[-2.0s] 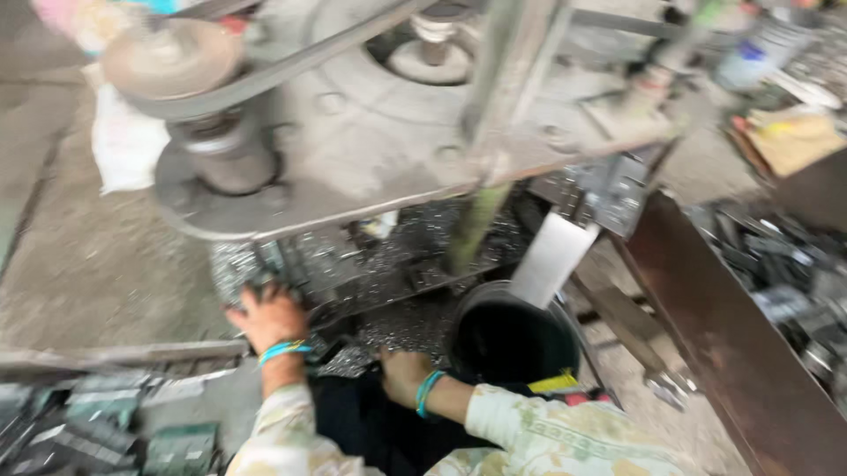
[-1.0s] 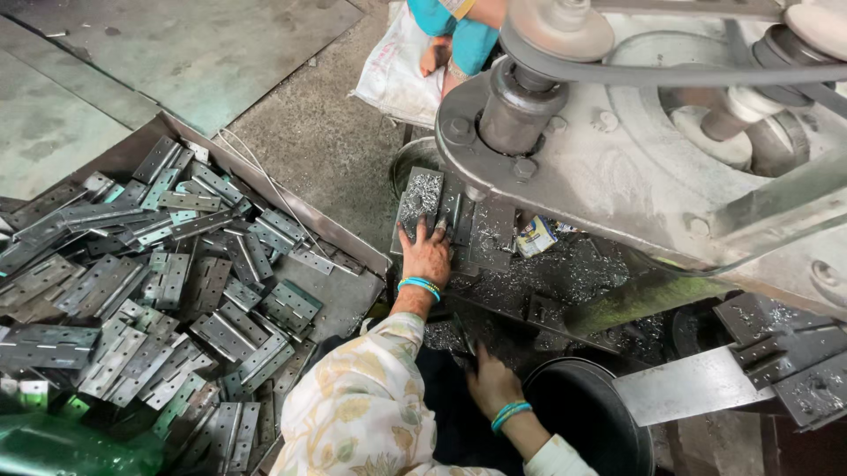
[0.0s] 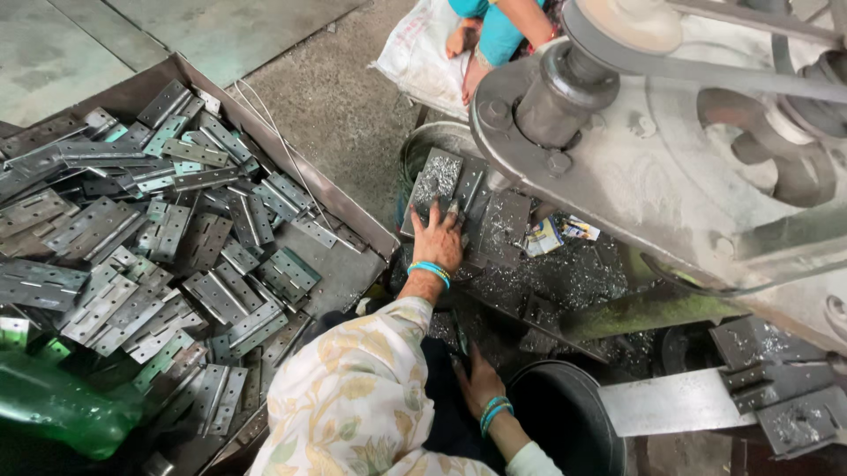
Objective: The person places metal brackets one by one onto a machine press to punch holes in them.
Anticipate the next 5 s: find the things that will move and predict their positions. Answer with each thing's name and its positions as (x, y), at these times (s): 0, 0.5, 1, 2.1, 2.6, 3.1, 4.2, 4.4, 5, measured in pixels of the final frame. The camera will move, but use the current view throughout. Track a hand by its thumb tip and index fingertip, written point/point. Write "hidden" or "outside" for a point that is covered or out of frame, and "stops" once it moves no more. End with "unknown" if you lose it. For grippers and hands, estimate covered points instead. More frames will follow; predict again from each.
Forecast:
bent metal lever with black grip: (462, 341) (458, 340) (468, 317) (460, 311) (460, 313) (463, 309) (458, 328) (461, 313) (461, 315)
steel hinge bracket: hidden hidden hidden (238, 258) (425, 197) (463, 220) (464, 190) stops
left hand: (458, 234)/(456, 220) (465, 219)/(464, 206) (430, 214)/(419, 201) (271, 265)/(242, 258) (429, 220)/(420, 197) (450, 246)/(451, 228) (455, 225)/(454, 215) stops
right hand: (456, 361)/(475, 339) (452, 363)/(471, 336) (464, 338)/(476, 314) (453, 340)/(472, 311) (451, 345)/(473, 316) (456, 349)/(478, 310) (448, 351)/(470, 327) (457, 336)/(473, 314) (456, 333)/(471, 314)

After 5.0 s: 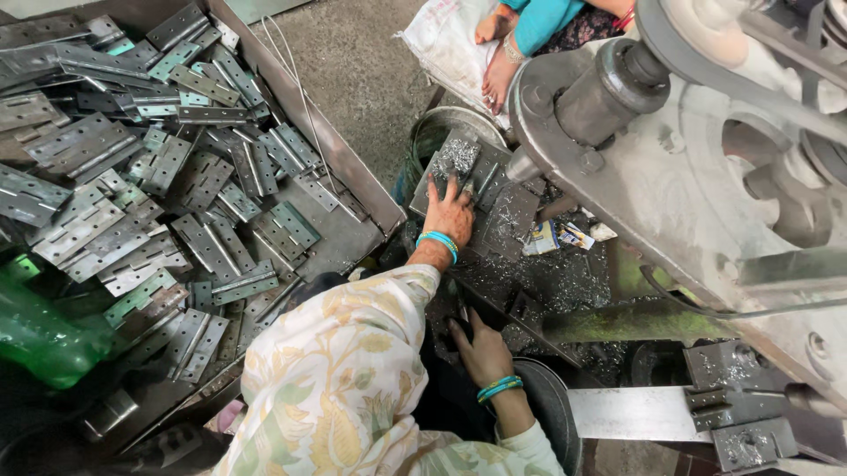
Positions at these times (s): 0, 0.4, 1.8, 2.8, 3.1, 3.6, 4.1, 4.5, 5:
bent metal lever with black grip: (461, 308) (451, 320) (466, 305) hidden hidden (454, 324) (460, 308) (461, 306) (459, 317)
steel hinge bracket: (484, 182) (484, 175) (476, 213) (485, 221) (476, 214) (475, 202) (479, 195) (483, 189) (487, 179)
left hand: (469, 217)/(469, 203) (471, 218)/(470, 207) (462, 249)/(461, 242) (447, 212)/(450, 189) (459, 239)/(459, 223) (464, 228)/(462, 221) (467, 225)/(464, 219) (468, 219)/(467, 212) (468, 213)/(468, 205)
right hand: (453, 325)/(470, 309) (443, 343)/(462, 323) (457, 329)/(477, 307) (500, 246)/(509, 234) (473, 260)/(478, 241) (442, 355)/(464, 324) (453, 343)/(472, 312) (456, 331)/(472, 310) (447, 337)/(466, 319)

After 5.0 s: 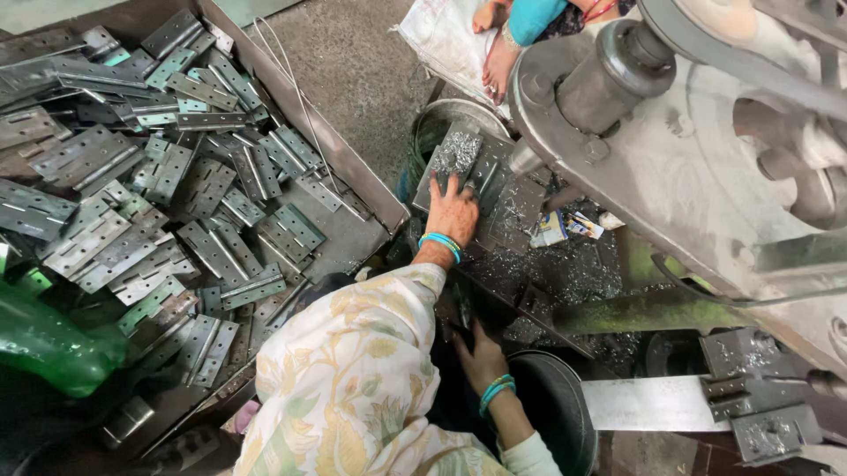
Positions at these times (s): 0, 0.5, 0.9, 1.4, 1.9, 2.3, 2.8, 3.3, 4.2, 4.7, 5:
greenish steel hinge bracket: (294, 230) (294, 230) (294, 230) (294, 230) (300, 231) (293, 237) (318, 240) (489, 227) (480, 209) (481, 189) (488, 187)
left hand: (469, 210)/(469, 202) (469, 215)/(468, 203) (481, 208)/(480, 193) (422, 188)/(415, 173) (305, 238)/(297, 221) (321, 259)/(317, 235) (330, 256)/(329, 226) (471, 249)/(492, 238) (462, 231)/(464, 222) (468, 224)/(469, 215) (469, 219)/(472, 206)
right hand: (453, 334)/(472, 316) (448, 345)/(468, 323) (455, 344)/(476, 322) (465, 328)/(480, 308) (460, 334)/(483, 307) (457, 336)/(479, 308) (456, 338)/(481, 308) (458, 341)/(478, 314) (457, 345)/(480, 312) (463, 330)/(479, 310) (447, 350)/(472, 327)

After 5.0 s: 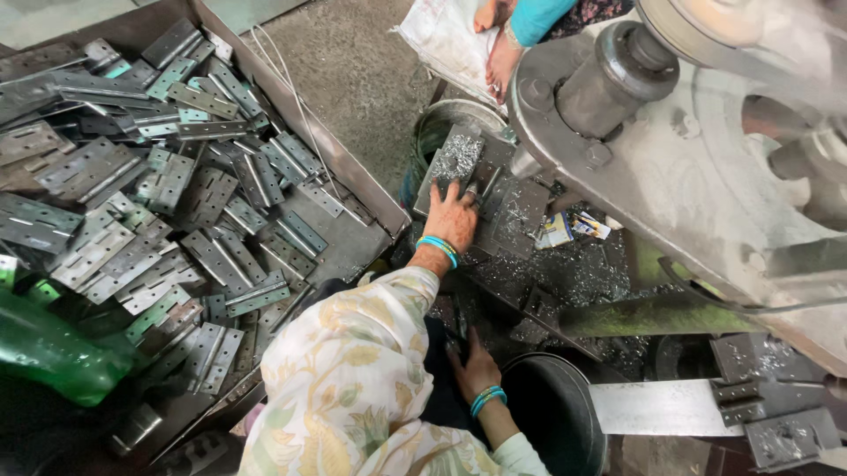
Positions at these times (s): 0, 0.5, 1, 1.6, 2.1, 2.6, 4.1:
bent metal lever with black grip: (461, 323) (454, 323) (460, 318) (464, 314) (461, 311) (464, 315) (452, 294)
greenish steel hinge bracket: (486, 182) (482, 169) (483, 162) (483, 161) (480, 161) (484, 170) (485, 203)
left hand: (467, 215)/(470, 201) (469, 204)/(470, 194) (475, 206)/(474, 190) (474, 206)/(476, 188) (465, 206)/(465, 192) (464, 224)/(467, 201) (424, 232)/(429, 219)
right hand: (449, 347)/(474, 324) (445, 350)/(468, 323) (449, 341)/(473, 316) (456, 338)/(474, 316) (453, 333)/(474, 311) (450, 337)/(476, 311) (438, 330)/(469, 300)

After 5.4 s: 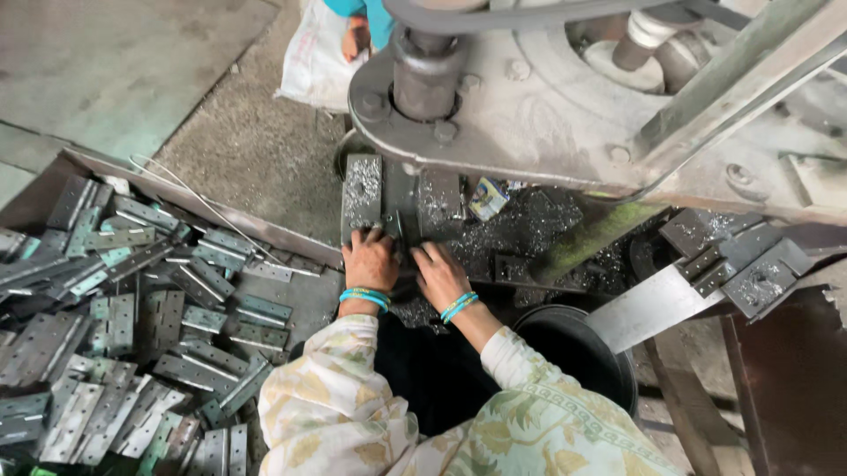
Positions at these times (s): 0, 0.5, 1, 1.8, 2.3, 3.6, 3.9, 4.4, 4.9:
bent metal lever with black grip: hidden (419, 279) (424, 278) (430, 297) (436, 309) (450, 314) (446, 305) (448, 310) (449, 326)
greenish steel hinge bracket: (396, 233) hidden hidden (390, 230) (399, 219) (411, 199) (406, 199) (410, 197) (404, 202)
right hand: (422, 276)/(414, 250) (429, 305)/(426, 271) (439, 323)/(437, 282) (436, 329)/(445, 294) (441, 341)/(450, 302) (453, 348)/(464, 321) (452, 346)/(462, 311) (453, 350)/(464, 317) (450, 357)/(460, 318)

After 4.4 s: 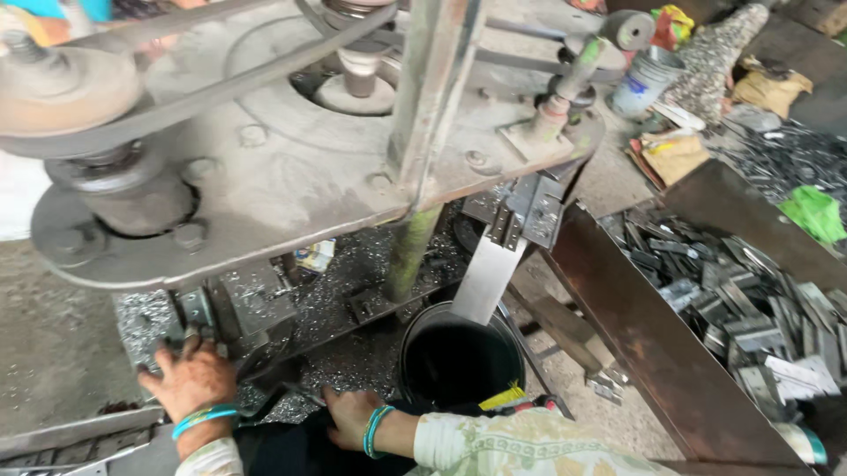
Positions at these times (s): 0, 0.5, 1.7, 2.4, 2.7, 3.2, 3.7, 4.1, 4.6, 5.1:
bent metal lever with black grip: (308, 395) (320, 408) (317, 401) (323, 411) (310, 397) (310, 402) (292, 397) (293, 395) (298, 390) (290, 403)
greenish steel hinge bracket: (197, 312) (190, 323) (192, 314) (173, 305) (165, 302) (151, 298) (155, 321) stops
steel hinge bracket: hidden hidden outside outside outside outside outside outside outside (195, 344)
left hand: (220, 354)/(209, 343) (223, 356)/(215, 337) (223, 341)/(218, 328) (210, 333)/(205, 324) (215, 331)/(208, 323) (210, 324)/(199, 317) outside outside outside (207, 365)/(183, 351)
right hand: (331, 434)/(330, 391) (335, 440)/(328, 393) (333, 428)/(331, 393) (332, 438)/(334, 397) (317, 422)/(321, 389) (328, 426)/(330, 390) (302, 420)/(303, 384) (303, 420)/(307, 382) (311, 419)/(311, 378) (303, 432)/(298, 391)

